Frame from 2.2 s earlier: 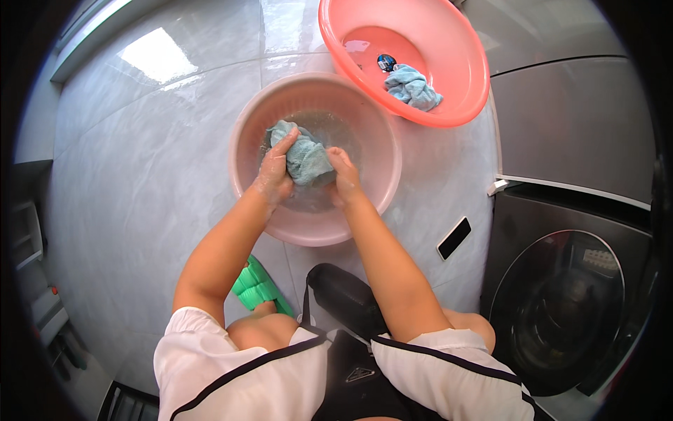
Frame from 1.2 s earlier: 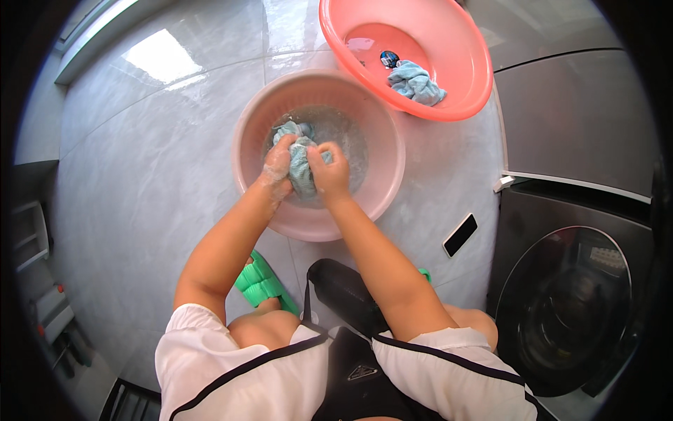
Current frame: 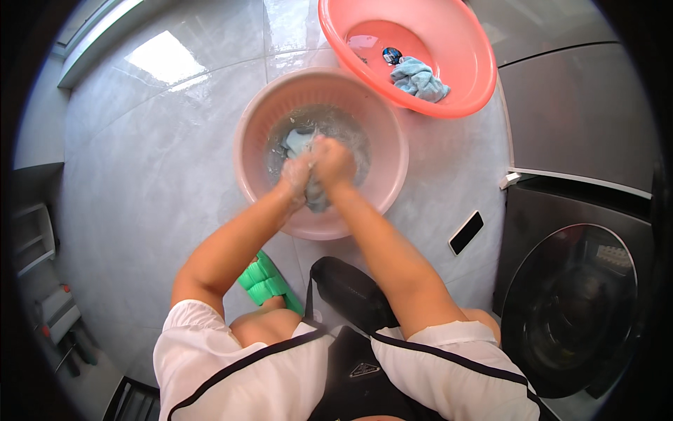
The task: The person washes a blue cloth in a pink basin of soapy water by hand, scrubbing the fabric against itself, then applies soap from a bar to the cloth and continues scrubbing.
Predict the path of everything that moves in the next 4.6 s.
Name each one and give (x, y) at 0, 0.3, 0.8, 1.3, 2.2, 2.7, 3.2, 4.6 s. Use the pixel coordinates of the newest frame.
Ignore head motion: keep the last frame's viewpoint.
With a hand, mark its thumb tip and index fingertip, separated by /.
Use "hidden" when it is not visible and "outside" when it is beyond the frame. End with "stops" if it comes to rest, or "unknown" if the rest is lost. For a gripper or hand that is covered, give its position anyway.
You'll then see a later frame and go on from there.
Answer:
light blue cloth: (303, 153) (314, 167) (336, 140) (306, 157) (315, 145) (280, 158) (311, 143) (344, 143)
left hand: (302, 150)/(312, 154) (290, 141)/(302, 140) (270, 134)/(294, 140) (279, 131)/(315, 145) (285, 131)/(306, 147) (291, 147)/(299, 152) (279, 117)/(303, 110) (311, 132)/(328, 120)
right hand: (303, 144)/(306, 156) (325, 140)/(319, 141) (393, 110)/(380, 106) (321, 124)/(308, 121) (327, 160)/(327, 141) (278, 171)/(285, 173) (328, 155)/(313, 144) (354, 139)/(351, 129)

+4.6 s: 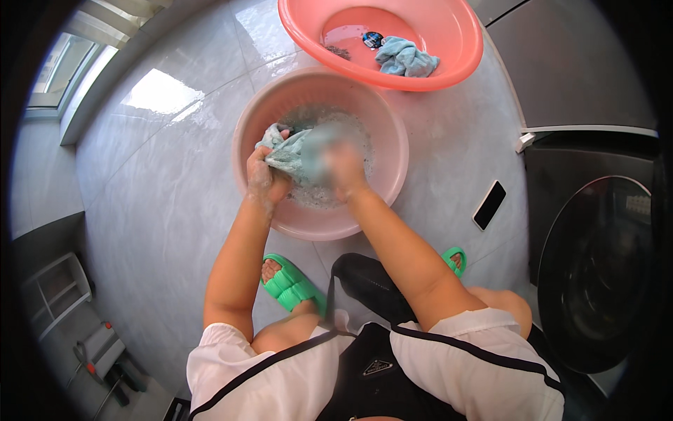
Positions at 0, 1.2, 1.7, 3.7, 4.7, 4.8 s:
light blue cloth: (297, 153) (294, 163) (286, 153) (279, 166) (254, 173) (284, 168)
left hand: (260, 152)/(279, 134) (265, 132)/(277, 133) (252, 133)/(272, 128) (270, 152)/(283, 151) (267, 165)/(280, 156) (271, 162)/(283, 157)
right hand: (302, 146)/(302, 136) (305, 146)/(303, 134) (277, 164)/(279, 137) (265, 162)/(273, 159) (245, 191)/(245, 181) (254, 190)/(258, 184)

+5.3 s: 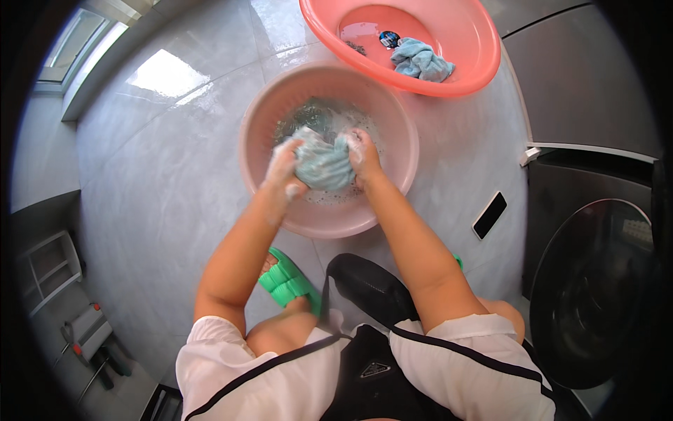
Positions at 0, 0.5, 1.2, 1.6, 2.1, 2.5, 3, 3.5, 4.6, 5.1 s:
light blue cloth: (321, 163) (300, 147) (307, 146) (312, 156) (312, 159) (302, 143) (297, 166) (304, 158) (297, 150) (296, 149)
left hand: (288, 139)/(303, 135) (261, 133)/(277, 128) (262, 140)/(278, 135) (305, 147)/(313, 147) (298, 154)/(299, 142) (256, 129)/(267, 125) (299, 152)/(308, 150) (264, 139)/(281, 134) (270, 144)/(270, 128) (252, 154)/(250, 117)
right hand: (329, 138)/(328, 136) (332, 133)/(320, 124) (306, 161)/(307, 133) (283, 171)/(296, 151) (306, 143)/(302, 134) (309, 150)/(311, 130) (285, 163)/(296, 164) (311, 137)/(299, 135) (314, 145)/(310, 137) (329, 152)/(323, 141)

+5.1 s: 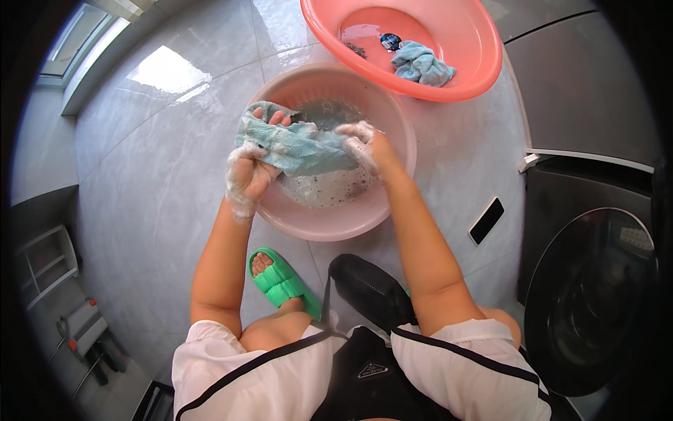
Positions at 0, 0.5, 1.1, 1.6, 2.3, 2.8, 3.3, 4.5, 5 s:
light blue cloth: (298, 146) (298, 153) (314, 165) (303, 151) (322, 161) (300, 154) (309, 153) (300, 156) (313, 159)
left hand: (252, 151)/(251, 112) (265, 138)/(280, 138) (294, 160)/(305, 156) (291, 157)/(312, 161) (297, 136)/(313, 132) (267, 125)/(279, 121) (295, 140)/(298, 138) (280, 133)/(297, 134) (292, 139)/(299, 127)
right hand: (333, 150)/(327, 138) (293, 173)/(290, 142) (303, 155)/(306, 150) (306, 164)/(299, 136) (304, 134)/(308, 129) (299, 168)/(293, 130) (272, 165)/(280, 161) (273, 169)/(278, 159) (318, 147)/(317, 142)

